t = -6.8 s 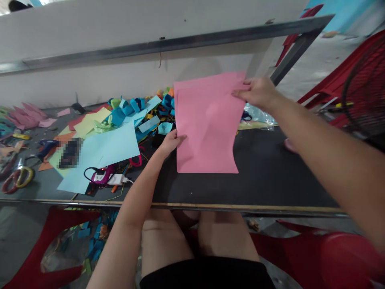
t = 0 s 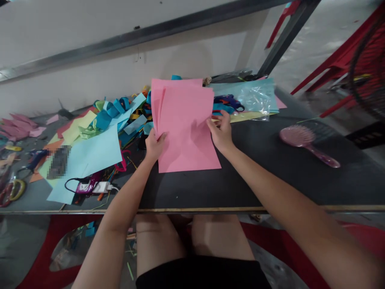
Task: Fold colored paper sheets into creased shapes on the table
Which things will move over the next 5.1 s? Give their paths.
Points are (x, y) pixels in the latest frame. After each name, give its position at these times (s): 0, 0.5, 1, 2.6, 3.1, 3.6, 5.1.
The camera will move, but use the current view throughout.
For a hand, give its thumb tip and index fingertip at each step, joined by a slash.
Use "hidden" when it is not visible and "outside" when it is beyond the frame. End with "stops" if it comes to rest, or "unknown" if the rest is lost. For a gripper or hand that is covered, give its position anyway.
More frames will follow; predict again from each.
stack of pink paper sheets: (185, 126) (187, 122) (189, 125) (100, 127) stops
single pink paper sheet: hidden hidden hidden (191, 136) (187, 132) (188, 154) (190, 174)
left hand: (166, 133)/(162, 131) (159, 128)/(160, 132) (164, 131)/(161, 125) (136, 121)/(137, 120) (166, 133)/(165, 131) (162, 135)/(161, 138) (174, 139)/(169, 139)
right hand: (207, 120)/(217, 107) (207, 122)/(209, 127) (209, 122)/(208, 124) (208, 123)/(208, 127) (204, 130)/(200, 130) (210, 143)/(207, 142) (211, 119)/(197, 137)

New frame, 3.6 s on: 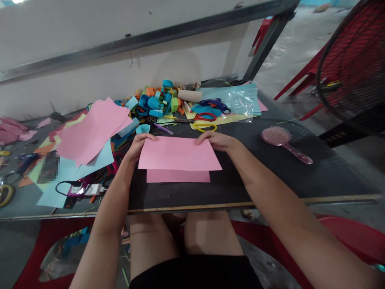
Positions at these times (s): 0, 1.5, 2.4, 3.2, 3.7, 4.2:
stack of pink paper sheets: (92, 131) (92, 131) (92, 131) (92, 131) (92, 131) (83, 134)
single pink paper sheet: (179, 155) (181, 175) (183, 142) (197, 177) (194, 170) (194, 169)
left hand: (154, 138)/(153, 141) (166, 141)/(162, 141) (137, 127)/(141, 130) (129, 130)/(133, 127) (141, 133)/(146, 132) (119, 136)/(108, 119)
right hand: (199, 144)/(196, 143) (199, 122)/(187, 139) (203, 121)/(202, 121) (192, 136)/(202, 140) (195, 133)/(204, 138) (194, 134)/(204, 138)

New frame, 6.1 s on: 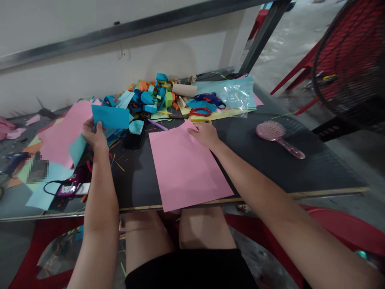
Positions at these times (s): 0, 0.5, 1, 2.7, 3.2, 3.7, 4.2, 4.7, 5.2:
stack of pink paper sheets: (66, 135) (69, 134) (68, 134) (68, 134) (68, 134) (64, 133) (61, 128) (68, 129) (148, 105)
large light blue paper sheet: (58, 176) (59, 174) (60, 174) (60, 174) (60, 174) (61, 161) (56, 164) (57, 159) (108, 125)
blue paper rectangle: (111, 117) (118, 122) (124, 124) (119, 117) (130, 138) stops
wide light blue paper strip: hidden hidden hidden (97, 115) (116, 109) stops
left hand: (99, 124)/(93, 119) (112, 132)/(105, 120) (121, 136)/(119, 129) (108, 121)/(108, 121) (117, 130)/(112, 122) (106, 129)/(100, 121) (105, 137)/(88, 135) (94, 136)/(93, 133) (149, 133)/(153, 132)

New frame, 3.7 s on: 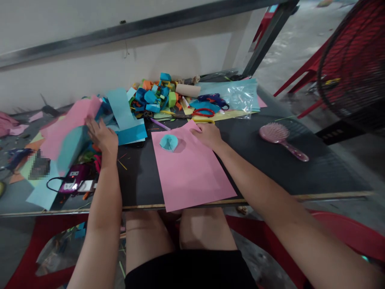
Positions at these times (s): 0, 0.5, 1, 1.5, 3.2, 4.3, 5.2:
stack of pink paper sheets: (69, 128) (65, 124) (73, 125) (154, 103) (51, 59) (78, 132) (78, 132)
large light blue paper sheet: (65, 157) (59, 160) (61, 155) (113, 122) outside (48, 142) (48, 142)
left hand: (110, 127)/(104, 119) (107, 134)/(91, 132) (97, 133)/(96, 130) (152, 132)/(156, 131) (46, 96)/(46, 96) (174, 147)/(176, 135) (171, 140)/(172, 133)
right hand: (191, 130)/(199, 135) (192, 130)/(199, 135) (191, 130)/(198, 135) (191, 130)/(196, 134) (191, 128)/(195, 133) (194, 126)/(196, 132) (202, 116)/(201, 114)

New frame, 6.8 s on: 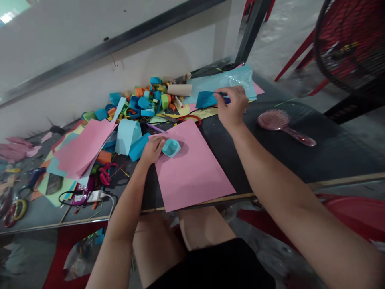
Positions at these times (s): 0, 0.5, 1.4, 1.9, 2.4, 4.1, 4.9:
blue paper piece with writing: (206, 100) (216, 95) (199, 108) (206, 98) (212, 96) (172, 139) (173, 146)
left hand: (165, 140)/(169, 140) (166, 142)/(170, 141) (163, 141)/(166, 142) (189, 112)/(190, 107) (193, 106)/(195, 110) (162, 129)/(161, 128) (164, 131)/(165, 135)
right hand: (216, 92)/(214, 93) (230, 90)/(229, 90) (195, 118)/(201, 102) (213, 101)/(210, 99) (223, 95)/(219, 91) (171, 135)/(177, 138) (191, 125)/(189, 122)

